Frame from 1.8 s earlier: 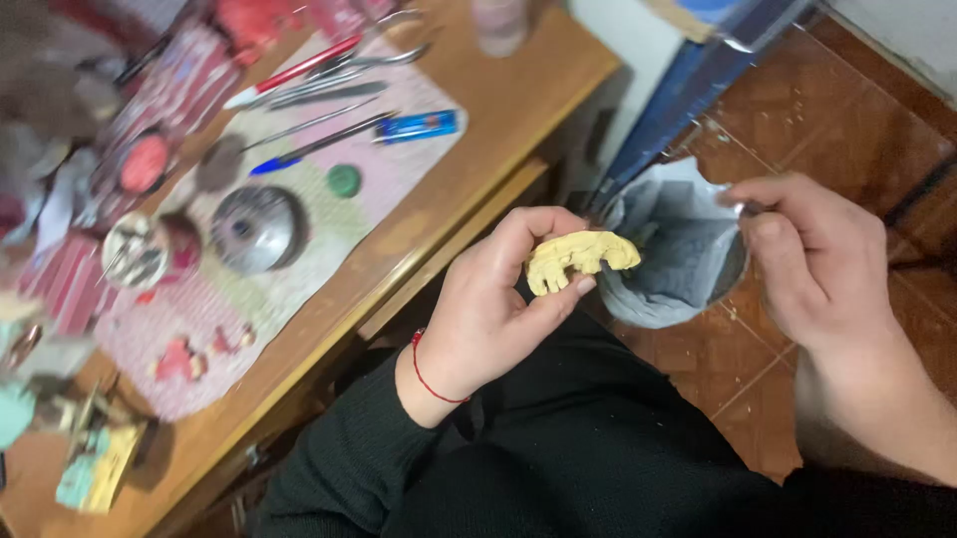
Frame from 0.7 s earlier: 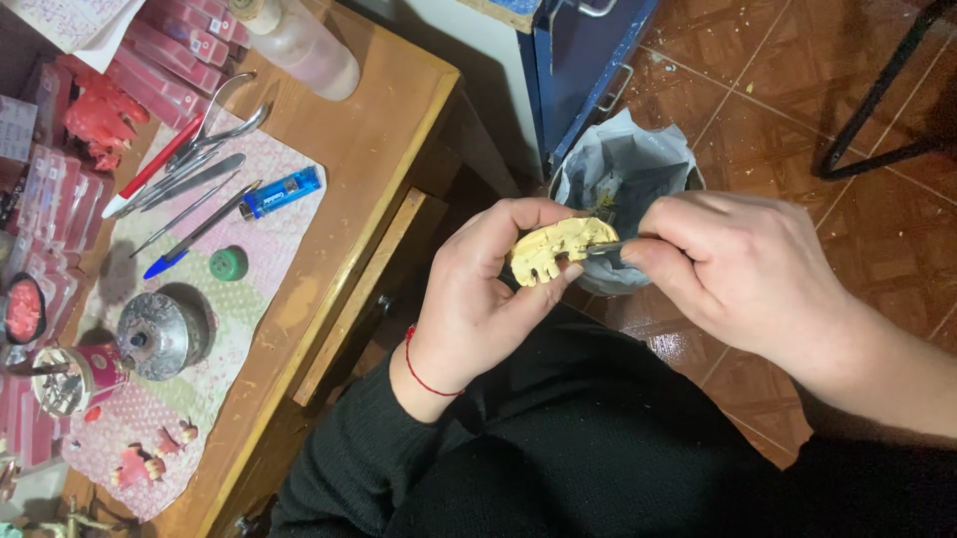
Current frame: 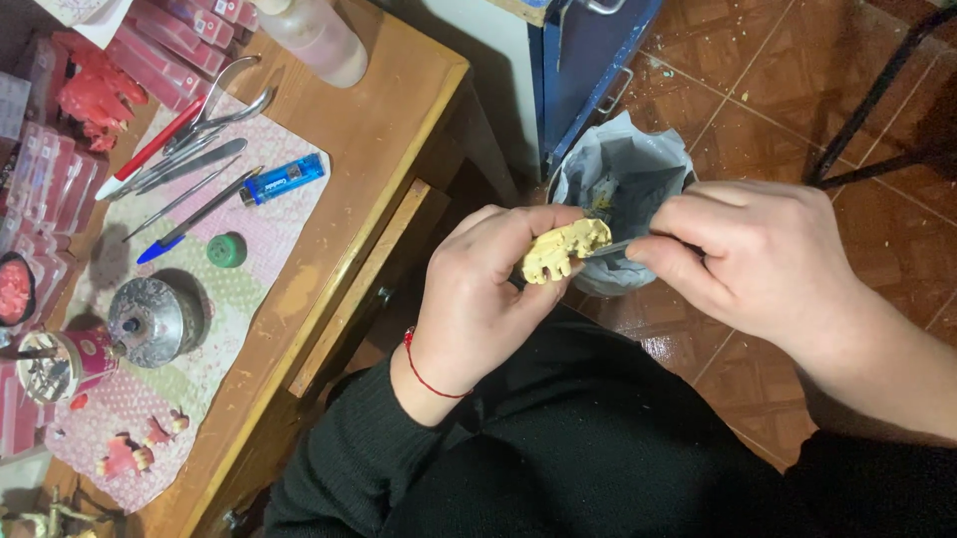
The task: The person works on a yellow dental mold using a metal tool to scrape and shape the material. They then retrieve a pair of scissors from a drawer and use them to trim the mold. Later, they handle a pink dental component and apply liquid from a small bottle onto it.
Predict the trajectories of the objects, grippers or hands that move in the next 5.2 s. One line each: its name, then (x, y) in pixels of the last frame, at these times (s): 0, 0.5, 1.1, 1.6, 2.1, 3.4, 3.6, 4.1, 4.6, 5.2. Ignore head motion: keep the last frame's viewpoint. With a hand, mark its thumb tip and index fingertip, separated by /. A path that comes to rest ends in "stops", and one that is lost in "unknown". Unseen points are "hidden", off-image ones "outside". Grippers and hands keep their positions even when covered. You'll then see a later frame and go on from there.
yellow dental mold: (564, 247) (564, 255) (569, 242) (554, 243) (550, 241) (560, 229) (552, 245) (550, 250) (554, 254) (545, 255)
flat metal scraping tool: (615, 248) (609, 251) (663, 188) (601, 260) (594, 256) (643, 190) (619, 207) (612, 215) (605, 224) (641, 219)
left hand: (574, 268)/(576, 223) (568, 278)/(580, 229) (574, 272)/(576, 215) (563, 261)/(558, 213) (557, 260)/(544, 213) (546, 262)/(556, 177) (537, 270)/(549, 192) (529, 276)/(544, 199) (532, 276)/(554, 202) (501, 261)/(552, 193)
right hand: (631, 245)/(676, 244) (629, 252)/(677, 249) (659, 199)/(668, 198) (618, 271)/(642, 249) (608, 266)/(635, 254) (680, 186)/(677, 171) (660, 204)/(658, 188) (647, 219)/(642, 201) (641, 228)/(640, 216) (689, 221)/(679, 206)

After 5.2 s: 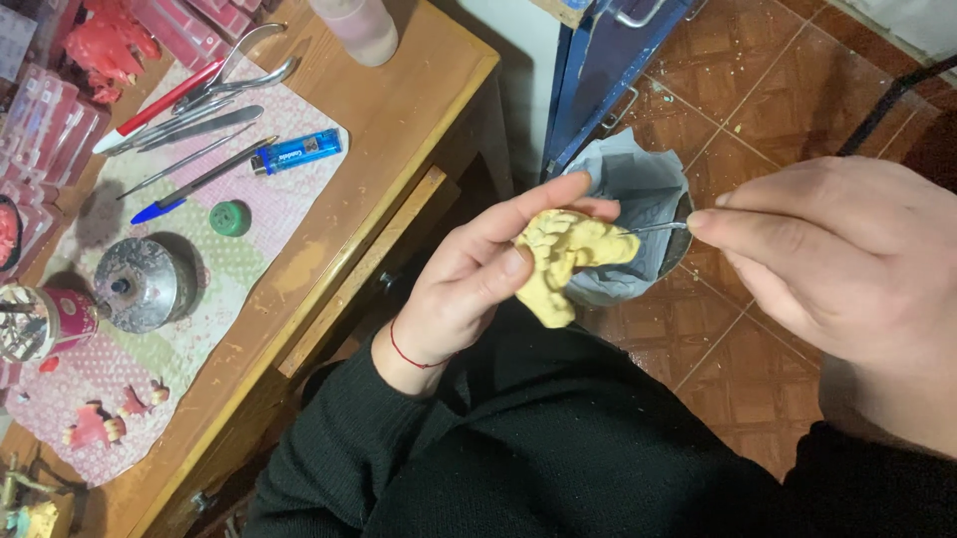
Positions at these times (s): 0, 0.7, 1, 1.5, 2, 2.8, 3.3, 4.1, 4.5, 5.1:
yellow dental mold: (568, 254) (558, 250) (560, 246) (566, 251) (617, 248) (585, 261) (562, 248) (556, 244) (571, 231) (562, 224)
flat metal scraping tool: (664, 226) (676, 228) (710, 235) (686, 290) (723, 213) (641, 184) (668, 254) (631, 249) (647, 245) (656, 187)
left hand: (526, 257)/(577, 192) (503, 239)/(572, 178) (500, 240)/(571, 183) (506, 209)/(587, 201) (561, 270)/(592, 196) (591, 316)/(575, 196) (558, 287)/(550, 177) (572, 283)/(535, 185) (586, 275)/(541, 168) (579, 274)/(540, 201)
right hand: (710, 232)/(706, 215) (720, 225)/(715, 212) (694, 234)/(705, 205) (615, 292)/(635, 237) (673, 227)/(662, 186) (608, 213)/(596, 215) (673, 237)/(666, 243) (613, 273)/(679, 257) (638, 270)/(684, 253) (696, 183)/(692, 187)

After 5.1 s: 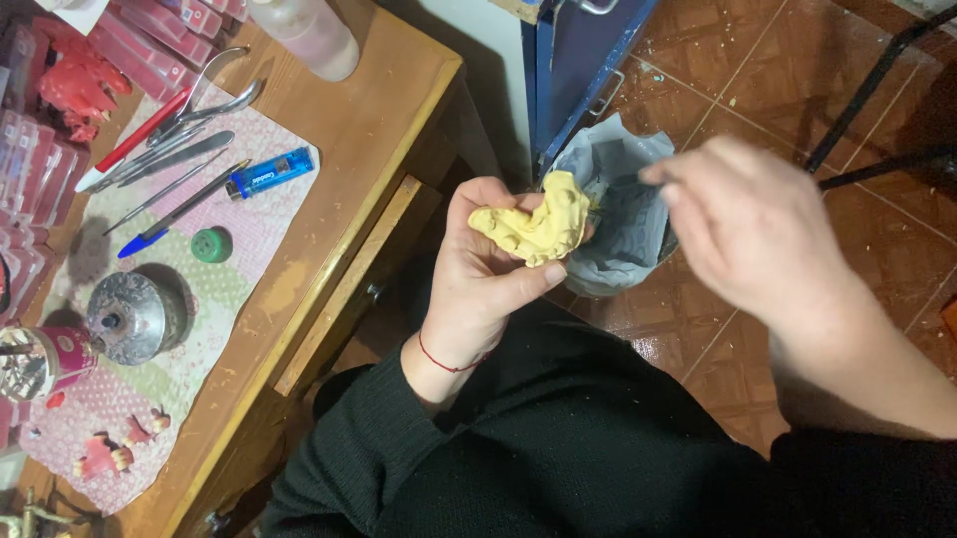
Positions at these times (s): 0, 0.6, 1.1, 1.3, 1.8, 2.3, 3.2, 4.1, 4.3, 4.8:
yellow dental mold: (537, 226) (531, 232) (532, 248) (534, 244) (543, 229) (441, 315) (282, 449) (218, 490) (224, 511) (319, 514)
flat metal scraping tool: (634, 181) (588, 233) (585, 223) (585, 217) (649, 184) (692, 161) (252, 132) (295, 158) stops
wooden drawer: (351, 285) (351, 285) (351, 285) (351, 285) (351, 285) (351, 285) (351, 285) (370, 303) (401, 345) (418, 384)
left hand: (557, 275)/(513, 205) (554, 285)/(498, 214) (564, 286)/(529, 221) (564, 282)/(531, 213) (562, 271)/(517, 186) (586, 276)/(559, 223) (317, 479)/(249, 419) (249, 521)/(177, 452) outside/(171, 481) outside/(271, 483)
right hand: (673, 174)/(670, 177) (592, 238)/(604, 264) (585, 239)/(575, 249) (584, 237)/(582, 252) (644, 201)/(638, 177) (683, 184)/(703, 160) (296, 141)/(264, 142) (443, 320)/(406, 308) (498, 363)/(461, 360) (532, 439)/(521, 425)

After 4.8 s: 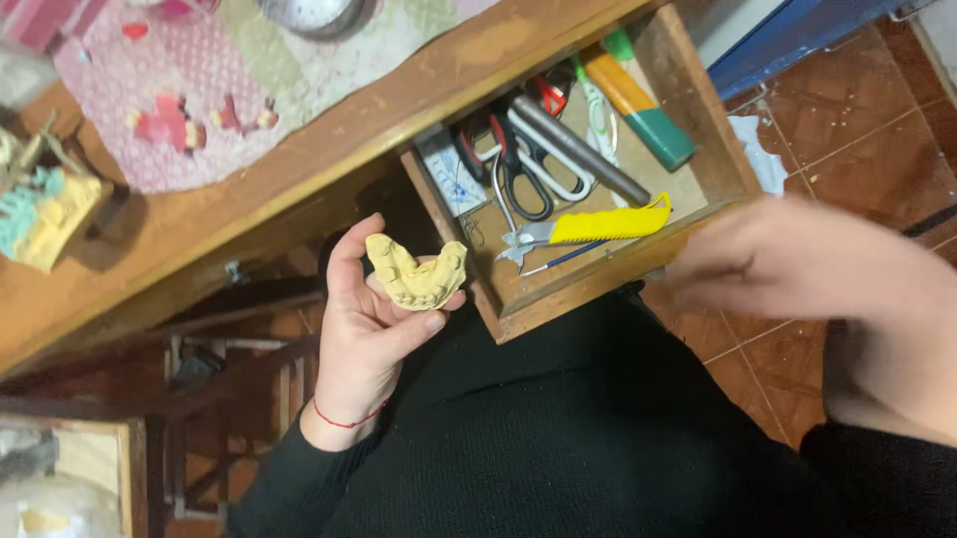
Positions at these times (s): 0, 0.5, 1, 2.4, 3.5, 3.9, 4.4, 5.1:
yellow dental mold: (416, 276) (403, 290) (410, 293) (410, 265) (635, 134) (633, 125) (832, 46) (948, 94)
wooden drawer: (583, 202) (583, 202) (583, 202) (533, 132) (544, 98) stops
grey metal rod: (580, 151) (569, 136) (573, 154) hidden hidden hidden hidden hidden
left hand: (439, 318)/(381, 218) (428, 323)/(363, 237) (433, 329)/(374, 243) (424, 304)/(364, 209) (644, 183)/(613, 58) (640, 179)/(616, 45) (833, 116)/outside (910, 157)/outside
right hand: (685, 305)/(665, 294) (598, 214)/(613, 203) (603, 191)/(634, 184) (575, 140)/(635, 62) outside outside outside outside

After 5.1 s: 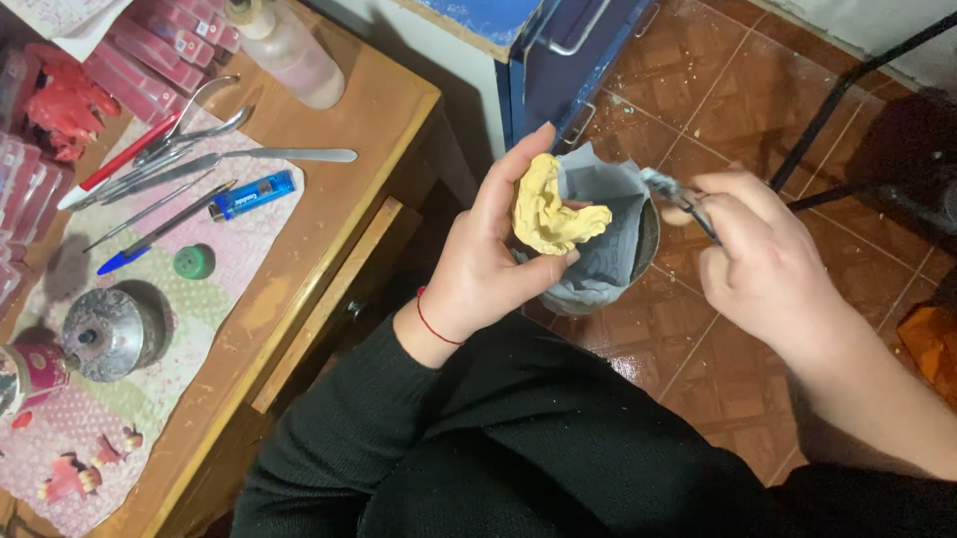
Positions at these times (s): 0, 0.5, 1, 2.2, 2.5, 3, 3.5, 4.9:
yellow dental mold: (553, 214) (554, 214) (548, 210) (546, 209) (550, 210) (545, 206) (540, 212) (534, 212)
steel cutting pliers: (685, 202) (626, 209) (618, 208) (606, 208) (605, 216) (597, 227) (609, 201) (615, 194)
left hand: (562, 263)/(547, 131) (560, 255)/(559, 131) (555, 253)/(548, 136) (553, 246)/(553, 143) (557, 245)/(552, 145) (547, 237)/(541, 151) (553, 253)/(548, 149) (553, 245)/(533, 147)
right hand: (715, 224)/(691, 215) (684, 228)/(658, 184) (675, 230)/(653, 180) (683, 220)/(645, 188) (686, 265)/(643, 210) (652, 269)/(634, 249) (693, 218)/(645, 179) (685, 210)/(646, 169)

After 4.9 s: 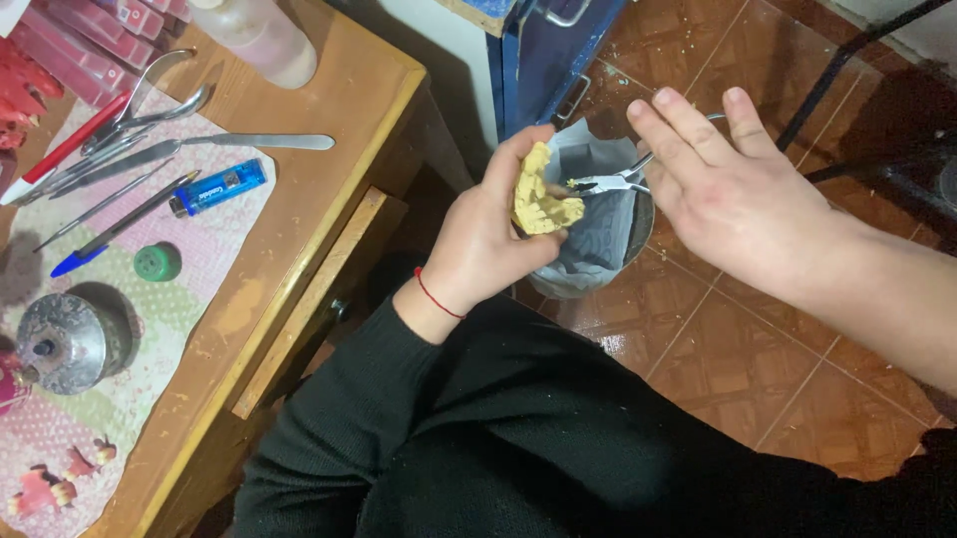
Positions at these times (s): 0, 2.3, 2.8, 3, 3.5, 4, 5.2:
yellow dental mold: (540, 197) (640, 147) (466, 275) (403, 322) (262, 426) outside outside
left hand: (559, 233)/(542, 126) (611, 154)/(690, 121) (640, 154)/(698, 134) (650, 153)/(651, 154) (312, 449)/(208, 400) outside outside

